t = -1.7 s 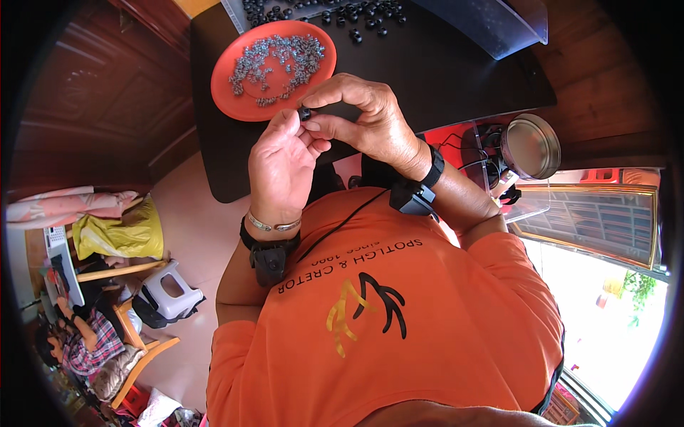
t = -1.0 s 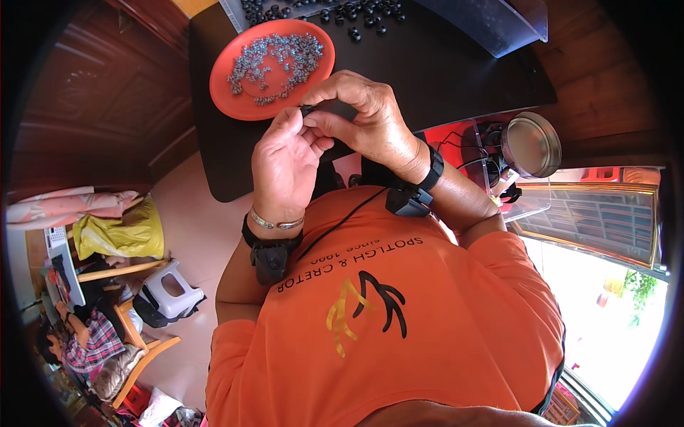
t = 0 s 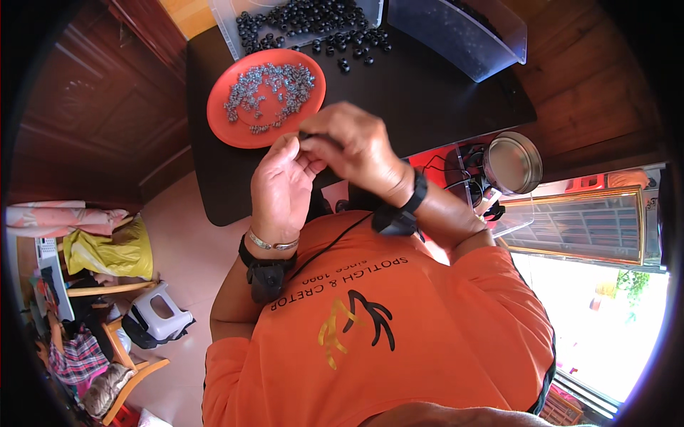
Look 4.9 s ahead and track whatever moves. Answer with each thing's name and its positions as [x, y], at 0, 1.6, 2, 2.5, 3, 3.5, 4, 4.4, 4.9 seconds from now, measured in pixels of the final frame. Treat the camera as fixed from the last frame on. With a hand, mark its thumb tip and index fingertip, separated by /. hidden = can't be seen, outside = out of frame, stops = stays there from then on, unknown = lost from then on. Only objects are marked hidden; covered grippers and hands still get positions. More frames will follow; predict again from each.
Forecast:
black plastic bead-shaped shell: [303, 136] [299, 145] [295, 144] [288, 148] [271, 148] [273, 150] [274, 150] [272, 149] [283, 154]
left hand: [284, 138]/[301, 132] [287, 143]/[304, 144] [282, 144]/[295, 146] [277, 147]/[289, 150] [259, 150]/[276, 148] [261, 152]/[278, 150] [261, 151]/[278, 150] [260, 151]/[278, 148] [271, 155]/[287, 152]
right hand: [313, 138]/[313, 123] [307, 140]/[300, 138] [307, 137]/[302, 131] [296, 146]/[298, 136] [308, 96]/[303, 89] [293, 97]/[286, 94] [283, 107]/[276, 109] [274, 130]/[268, 127] [289, 157]/[286, 148]

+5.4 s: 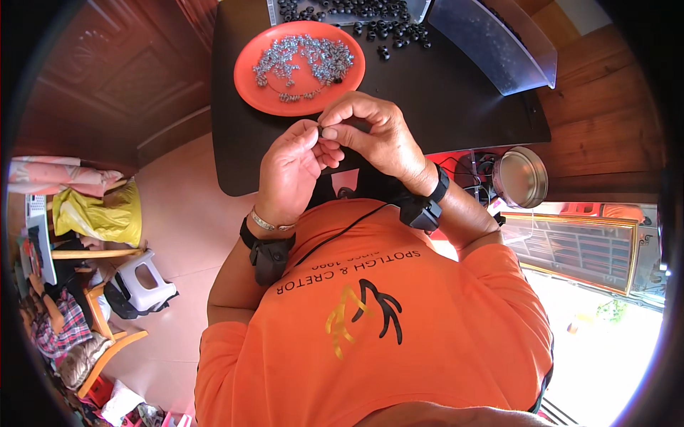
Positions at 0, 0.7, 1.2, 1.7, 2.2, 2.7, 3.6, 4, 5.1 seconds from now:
black plastic bead-shaped shell: [320, 130] [311, 126] [310, 126] [308, 127] [308, 126] [312, 122] [327, 122] [329, 122] [336, 125]
small black plastic plunger: [338, 80] hidden hidden hidden [321, 77] [323, 95] [330, 116] [330, 117] hidden
left hand: [307, 127]/[322, 134] [297, 125]/[318, 128] [295, 124]/[316, 128] [295, 126]/[313, 128] [295, 126]/[312, 126] [296, 122]/[315, 121] [309, 115]/[332, 121] [311, 118]/[329, 118] [319, 118]/[335, 117]
right hand: [329, 137]/[326, 128] [337, 74]/[334, 69] [336, 75]/[336, 72] [332, 65]/[330, 62] [330, 73]/[311, 72] [331, 93]/[316, 90] [338, 114]/[325, 109] [334, 140]/[330, 113] [340, 134]/[344, 115]

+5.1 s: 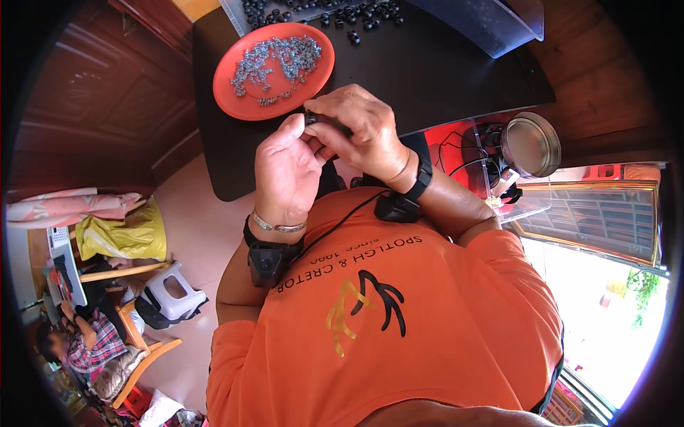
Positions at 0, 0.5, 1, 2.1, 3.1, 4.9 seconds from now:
black plastic bead-shaped shell: hidden hidden hidden hidden [363, 37] [342, 79]
left hand: [294, 116]/[309, 112] [298, 118]/[310, 119] [297, 121]/[308, 120] [280, 122]/[310, 117] [284, 118]/[308, 121] [113, 408]/[117, 408]
right hand: [317, 128]/[313, 108] [324, 124]/[314, 113] [320, 140]/[318, 117] outside [369, 45]/[364, 33] [348, 88]/[341, 66]

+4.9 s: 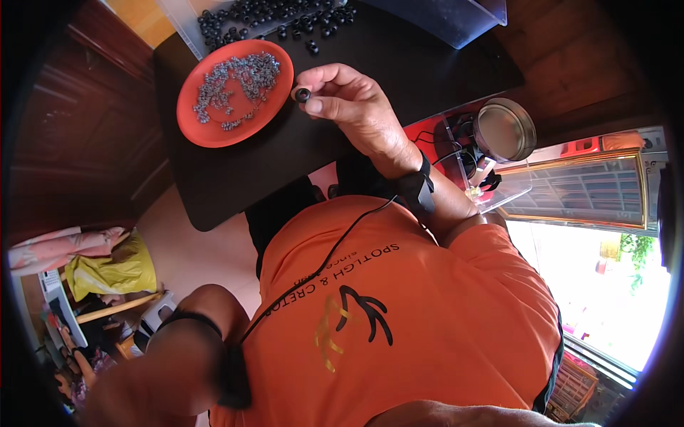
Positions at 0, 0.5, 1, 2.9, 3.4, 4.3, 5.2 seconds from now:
black plastic bead-shaped shell: [302, 95] [285, 128] [276, 133] [222, 159] [223, 160] stops
left hand: outside [262, 130]/[280, 125] [259, 130]/[273, 124] [211, 165]/[227, 158] [212, 166]/[228, 158] [211, 166]/[228, 159] [206, 168]/[224, 160]
right hand: [309, 104]/[300, 81] [294, 137]/[282, 108] [284, 145]/[278, 124] [266, 74]/[258, 71] [260, 109]/[257, 103] [258, 88]/[252, 87] [262, 407]/[249, 420]

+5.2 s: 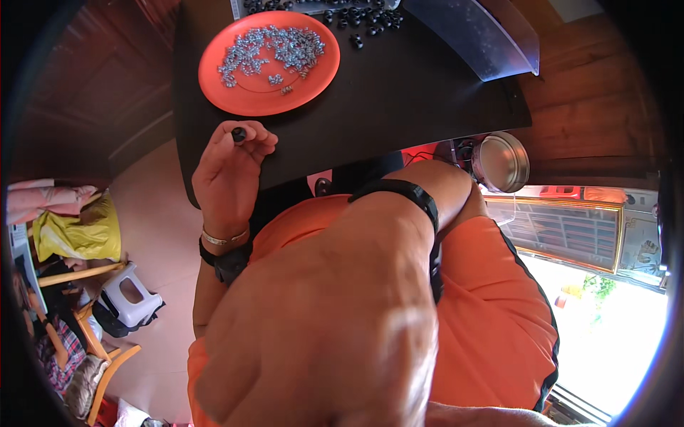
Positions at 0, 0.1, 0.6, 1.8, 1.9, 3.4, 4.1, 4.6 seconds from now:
black plastic bead-shaped shell: [238, 135] [240, 135] [241, 134] [282, 71] [284, 70] [279, 45] [287, 50] [287, 53]
small black plastic plunger: hidden hidden hidden hidden hidden hidden [311, 24] [299, 37]
left hand: [223, 138]/[246, 134] [224, 138]/[247, 134] [227, 137]/[248, 136] [270, 67]/[290, 65] [271, 67]/[291, 64] [260, 42]/[280, 47] [271, 48]/[290, 53] [270, 53]/[291, 56]
right hand: [317, 421]/outside [288, 359]/[280, 359] [300, 68]/[297, 62] [293, 54]/[280, 61] [294, 55]/[281, 61] [366, 27]/[362, 25] [321, 20]/[302, 18] [309, 39]/[287, 31]

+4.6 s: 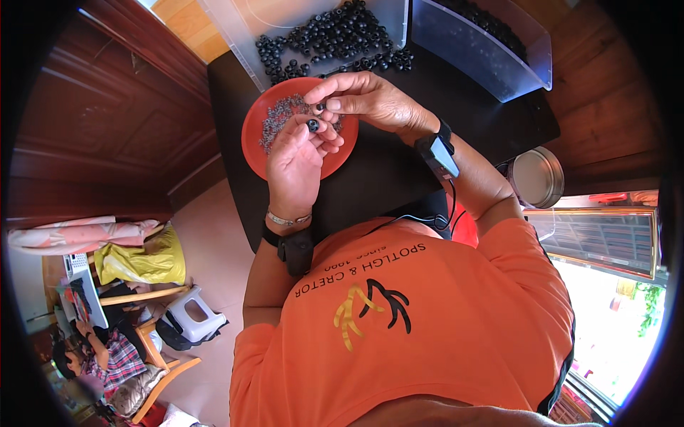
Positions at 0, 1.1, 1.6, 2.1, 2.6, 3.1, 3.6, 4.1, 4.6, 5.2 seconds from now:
left hand: [298, 127]/[316, 126] [299, 126]/[315, 113] [295, 125]/[312, 110] [296, 125]/[315, 119] [298, 126]/[313, 125] [292, 124]/[302, 126] [296, 122]/[309, 127] [300, 123]/[309, 128] [283, 120]/[299, 120] [281, 121]/[294, 121]
right hand: [329, 107]/[308, 103] [324, 131]/[310, 116] [319, 129]/[306, 116] [322, 129]/[307, 119] [322, 125]/[310, 115] [321, 135]/[308, 116] [320, 136]/[314, 116] [321, 136]/[317, 121] outside [346, 78]/[338, 71]

